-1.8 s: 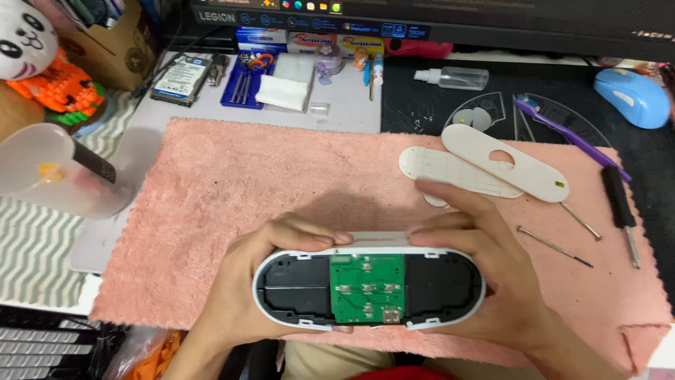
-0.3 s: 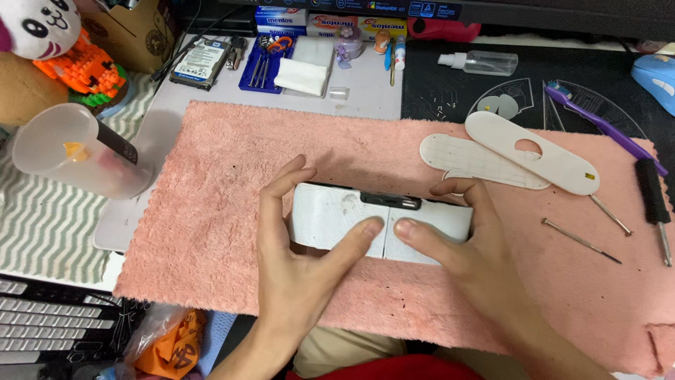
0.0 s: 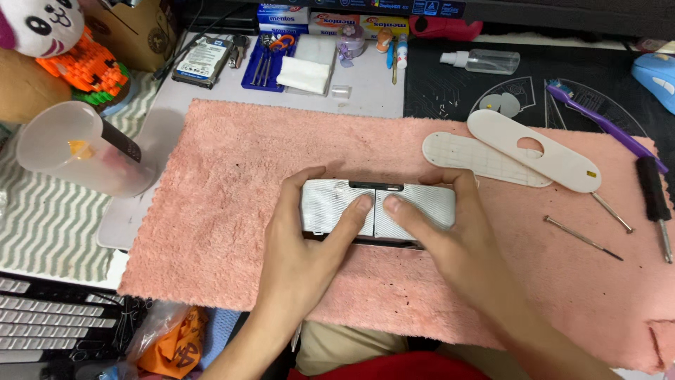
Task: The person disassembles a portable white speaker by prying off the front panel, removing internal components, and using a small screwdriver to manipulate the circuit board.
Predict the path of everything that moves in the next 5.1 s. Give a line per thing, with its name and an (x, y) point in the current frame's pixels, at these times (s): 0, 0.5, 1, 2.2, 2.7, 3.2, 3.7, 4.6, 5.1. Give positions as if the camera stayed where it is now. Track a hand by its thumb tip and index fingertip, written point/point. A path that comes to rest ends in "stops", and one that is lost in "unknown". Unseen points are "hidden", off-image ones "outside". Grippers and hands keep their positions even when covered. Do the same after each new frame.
white portable speaker: (377, 213) (365, 222) (360, 220) (360, 220) (366, 214) (372, 215) (370, 217) (360, 216) (360, 218)
small silver screwdriver with dark tip: (582, 239) (582, 239) (582, 239) (582, 239) (582, 239) (569, 228) (532, 221) (391, 200) (391, 197)
left hand: (361, 202)/(331, 168) (353, 194)/(334, 184) (342, 183)/(324, 185) (359, 222)/(362, 194) (361, 209)/(376, 184) (364, 203)/(376, 188) (362, 203)/(375, 186) (358, 205)/(370, 187) (359, 205)/(372, 192)
right hand: (394, 203)/(420, 187) (382, 194)/(385, 199) (367, 230)/(386, 212) (371, 216)/(376, 200) (388, 211)/(391, 179) (586, 234)/(567, 229) (493, 232)/(497, 216) (408, 204)/(407, 204) (409, 198)/(410, 205)

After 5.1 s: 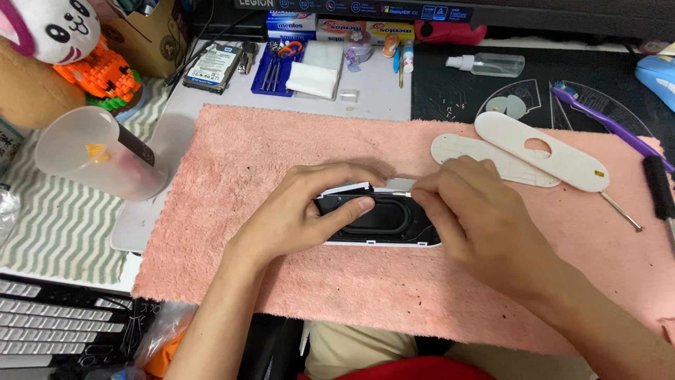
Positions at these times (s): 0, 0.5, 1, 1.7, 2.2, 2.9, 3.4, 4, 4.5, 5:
small silver screwdriver with dark tip: (404, 194) (407, 195) (424, 199) (405, 200) (402, 206) (416, 199) (389, 188) (408, 188) (519, 225) (530, 238)
left hand: (373, 202)/(385, 189) (373, 201)/(386, 185) (373, 203)/(385, 188) (376, 206)/(387, 191) (373, 203)/(387, 191) (370, 203)/(388, 187) (371, 202)/(388, 186) (371, 205)/(387, 183) (371, 206)/(386, 186) (372, 218)/(388, 190)
right hand: (421, 195)/(422, 202) (427, 200)/(420, 200) (415, 196)/(421, 199) (418, 201)/(422, 209) (417, 212)/(417, 214) (414, 194)/(420, 203) (401, 189)/(396, 192) (402, 187)/(398, 194) (545, 234)/(533, 222) (422, 216)/(407, 193)

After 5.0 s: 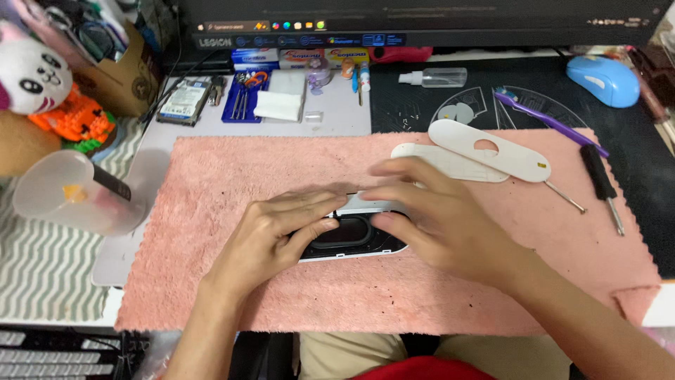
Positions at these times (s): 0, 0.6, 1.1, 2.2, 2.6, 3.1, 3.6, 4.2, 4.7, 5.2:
white portable speaker: (346, 227) (343, 244) (340, 251) (340, 249) (340, 247) (339, 231) (338, 230) (333, 229) (338, 227) (338, 216)
small silver screwdriver with dark tip: (486, 230) (497, 243) stops
left hand: (334, 226)/(346, 200) (338, 273)/(357, 236) (332, 275)/(348, 234) (341, 270)/(339, 225) (346, 266)/(335, 218) (331, 226)/(333, 196) (330, 224)/(329, 201) (333, 252)/(325, 221) (337, 256)/(336, 203) (333, 249)/(329, 192)
right hand: (378, 220)/(363, 201) (351, 264)/(371, 266) (351, 273)/(369, 270) (348, 272)/(341, 234) (355, 264)/(343, 227) (352, 225)/(339, 199) (346, 225)/(333, 200) (361, 208)/(352, 211) (357, 212)/(334, 204) (345, 187)/(337, 198)

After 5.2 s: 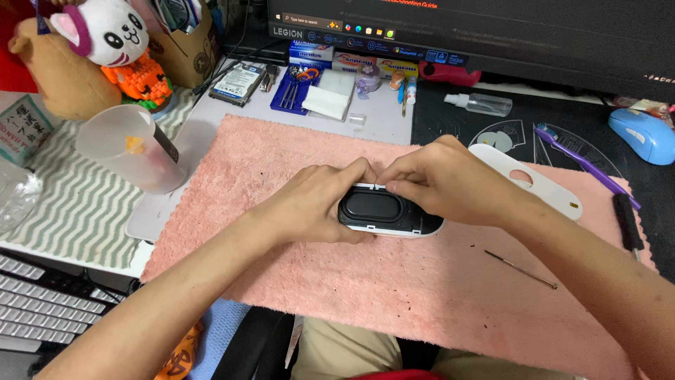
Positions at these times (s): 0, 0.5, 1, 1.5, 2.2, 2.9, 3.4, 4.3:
white portable speaker: (378, 210) (381, 206) (381, 207) (379, 209) (382, 206) (381, 204) (371, 230) (393, 240)
left hand: (367, 241)/(372, 187) (373, 238)/(372, 185) (368, 235)/(368, 186) (370, 236)/(371, 184) (371, 233)/(379, 184) (372, 234)/(383, 181) (358, 238)/(365, 195) (385, 286)/(343, 188)
right hand: (390, 184)/(381, 193) (390, 184)/(390, 187) (383, 183)/(397, 188) (383, 188)/(407, 195) (398, 199)/(387, 180) (399, 231)/(393, 176) (403, 259)/(392, 221) (400, 278)/(419, 221)

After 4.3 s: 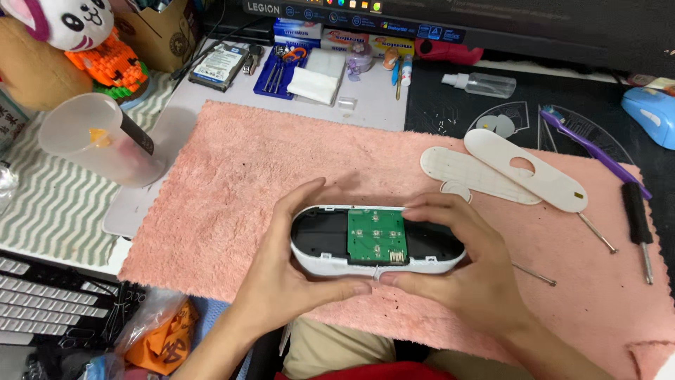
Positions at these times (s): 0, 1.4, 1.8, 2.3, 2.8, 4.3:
white portable speaker: (377, 241) (376, 248) (375, 251) (373, 254) (365, 252) (358, 232)
left hand: (365, 292)/(321, 184) (359, 303)/(341, 217) (359, 291)/(341, 222) (352, 301)/(346, 220) (345, 287)/(339, 223) (381, 288)/(372, 191)
right hand: (385, 280)/(405, 219) (382, 286)/(413, 215) (380, 288)/(418, 227) (383, 291)/(419, 231) (388, 287)/(403, 234) (408, 245)/(398, 243)

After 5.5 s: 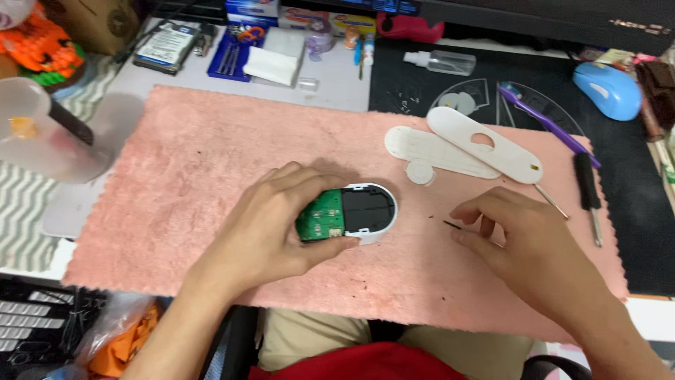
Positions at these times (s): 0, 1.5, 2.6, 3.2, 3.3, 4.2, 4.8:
white portable speaker: (325, 214) (328, 216) (323, 216) (310, 224) (310, 223) stops
small silver screwdriver with dark tip: (460, 228) (354, 217) (376, 195) (451, 214) (462, 232) (464, 224) (465, 220)
left hand: (353, 243)/(355, 189) (349, 248)/(355, 190) (354, 253)/(354, 188) (284, 264)/(292, 192) (285, 260)/(293, 189) (279, 249)/(284, 191) (278, 250)/(286, 196)
right hand: (458, 236)/(455, 225) (352, 224)/(353, 227) (373, 176)/(368, 184) (470, 237)/(443, 203) (426, 238)/(417, 190) (341, 242)/(337, 187) (470, 234)/(469, 225)

